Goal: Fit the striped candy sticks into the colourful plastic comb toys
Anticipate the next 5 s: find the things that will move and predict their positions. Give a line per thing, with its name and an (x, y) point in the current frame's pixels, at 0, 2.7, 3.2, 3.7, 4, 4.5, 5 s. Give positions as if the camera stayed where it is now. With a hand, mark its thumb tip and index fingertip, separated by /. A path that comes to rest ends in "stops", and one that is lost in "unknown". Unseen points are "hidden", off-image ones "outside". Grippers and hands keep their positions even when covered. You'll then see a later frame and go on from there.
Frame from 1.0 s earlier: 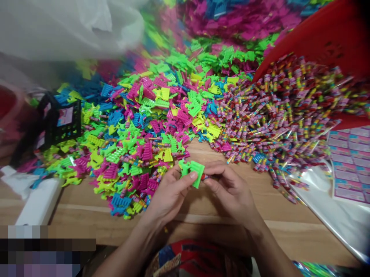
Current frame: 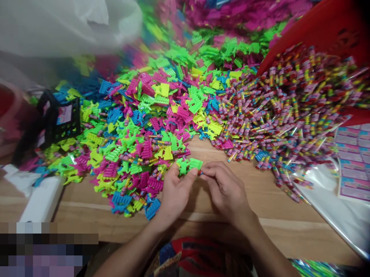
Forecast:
green plastic comb toy: hidden (109, 177) (145, 166) (172, 158) stops
left hand: (201, 168)/(195, 167) (113, 177)/(116, 173) (157, 168)/(157, 164) (168, 178)/(163, 168) (175, 179)/(169, 170) (178, 179)/(174, 171) (164, 166)/(162, 162)
right hand: (206, 176)/(200, 178) (141, 128)/(133, 129) (158, 165)/(154, 157) (180, 160)/(180, 159) (180, 165)/(179, 161) (178, 168)/(176, 166) (182, 171)/(184, 165)

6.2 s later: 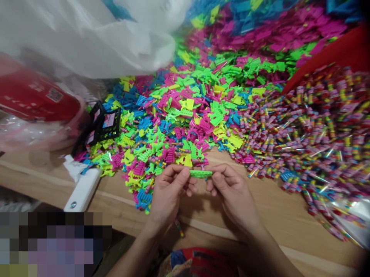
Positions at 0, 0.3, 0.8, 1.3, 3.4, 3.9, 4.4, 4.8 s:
green plastic comb toy: (201, 174) (200, 179) (203, 184) (210, 182) hidden hidden hidden (233, 170)
left hand: (192, 169)/(190, 172) (192, 169)/(188, 177) (195, 171)/(189, 183) (218, 188)/(208, 165) (223, 194)/(214, 192) unknown

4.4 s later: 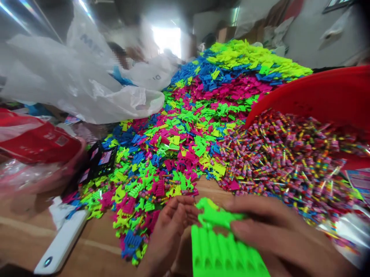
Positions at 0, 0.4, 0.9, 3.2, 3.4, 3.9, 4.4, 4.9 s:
green plastic comb toy: hidden (203, 196) (197, 199) (209, 237) (208, 215) (206, 207) (206, 209) (206, 211)
left hand: (189, 206)/(194, 203) (190, 196)/(190, 186) (190, 202)/(181, 186) (198, 230)/(194, 207) (198, 213)/(194, 195) (197, 204)/(195, 192) (201, 208)/(197, 193) (203, 207)/(199, 195)

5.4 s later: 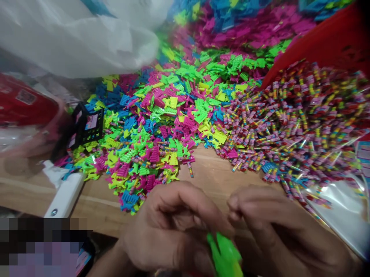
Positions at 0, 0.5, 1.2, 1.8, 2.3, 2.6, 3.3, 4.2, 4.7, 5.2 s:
green plastic comb toy: (225, 256) (205, 253) (200, 269) (187, 171) (197, 168) (199, 171) (189, 178) (194, 185) (191, 182) hidden
striped candy stick: hidden hidden (236, 167) (242, 162) (214, 174) (211, 176) (205, 183) (209, 192) (204, 190) hidden
right hand: (252, 219)/(246, 218) (269, 175)/(274, 170) (244, 172)/(240, 168) (237, 165)/(240, 159) (214, 179)/(209, 169) (210, 179)/(204, 172) (210, 187)/(200, 177) (213, 191)/(205, 186) (210, 192)/(200, 187) (243, 157)/(240, 153)

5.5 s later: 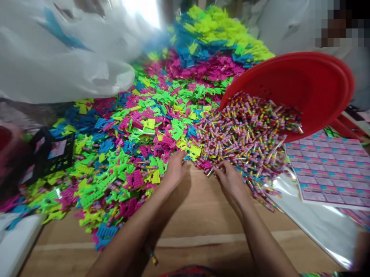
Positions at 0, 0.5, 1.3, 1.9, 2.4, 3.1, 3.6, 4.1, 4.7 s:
yellow plastic comb toy: (193, 154) (193, 152) (188, 174) (189, 178) (187, 183) hidden hidden hidden hidden
striped candy stick: (212, 171) (208, 173) (197, 177) (199, 183) (196, 187) hidden hidden hidden hidden
pink plastic comb toy: (207, 165) (207, 165) (207, 165) (207, 165) (207, 165) (208, 164) (193, 176) (183, 177) (187, 180)
striped candy stick: hidden hidden hidden hidden hidden hidden hidden (204, 177) (198, 181)
left hand: (187, 163)/(190, 157) (195, 159)/(194, 152) (195, 177)/(192, 167) (197, 182)/(194, 175) (195, 185)/(193, 179) (193, 181)/(188, 176) (200, 177)/(194, 175) (192, 178)/(185, 173) (194, 182)/(188, 177)
right hand: (215, 168)/(216, 168) (211, 171)/(211, 160) (200, 179)/(192, 172) (201, 181)/(196, 182) (200, 188)/(192, 188) (208, 167)/(207, 165) (210, 181)/(204, 179) (205, 177)/(201, 179) (198, 183)/(194, 179)

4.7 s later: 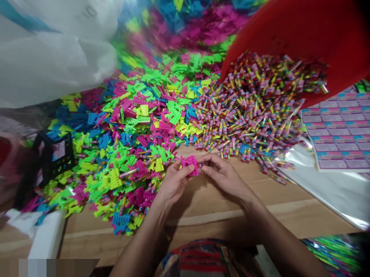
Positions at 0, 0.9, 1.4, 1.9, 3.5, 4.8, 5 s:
striped candy stick: hidden hidden hidden (215, 163) (201, 161) hidden hidden
left hand: (197, 167)/(191, 162) (199, 168)/(194, 166) (197, 170)/(193, 168) (142, 154)/(137, 146) (197, 158)/(193, 151) (138, 149)/(128, 138) (164, 138)/(160, 132)
right hand: (201, 167)/(197, 163) (202, 170)/(201, 173) (200, 174)/(195, 174) (217, 159)/(215, 161) (202, 162)/(196, 159) (228, 152)/(219, 151) (227, 152)/(220, 151)

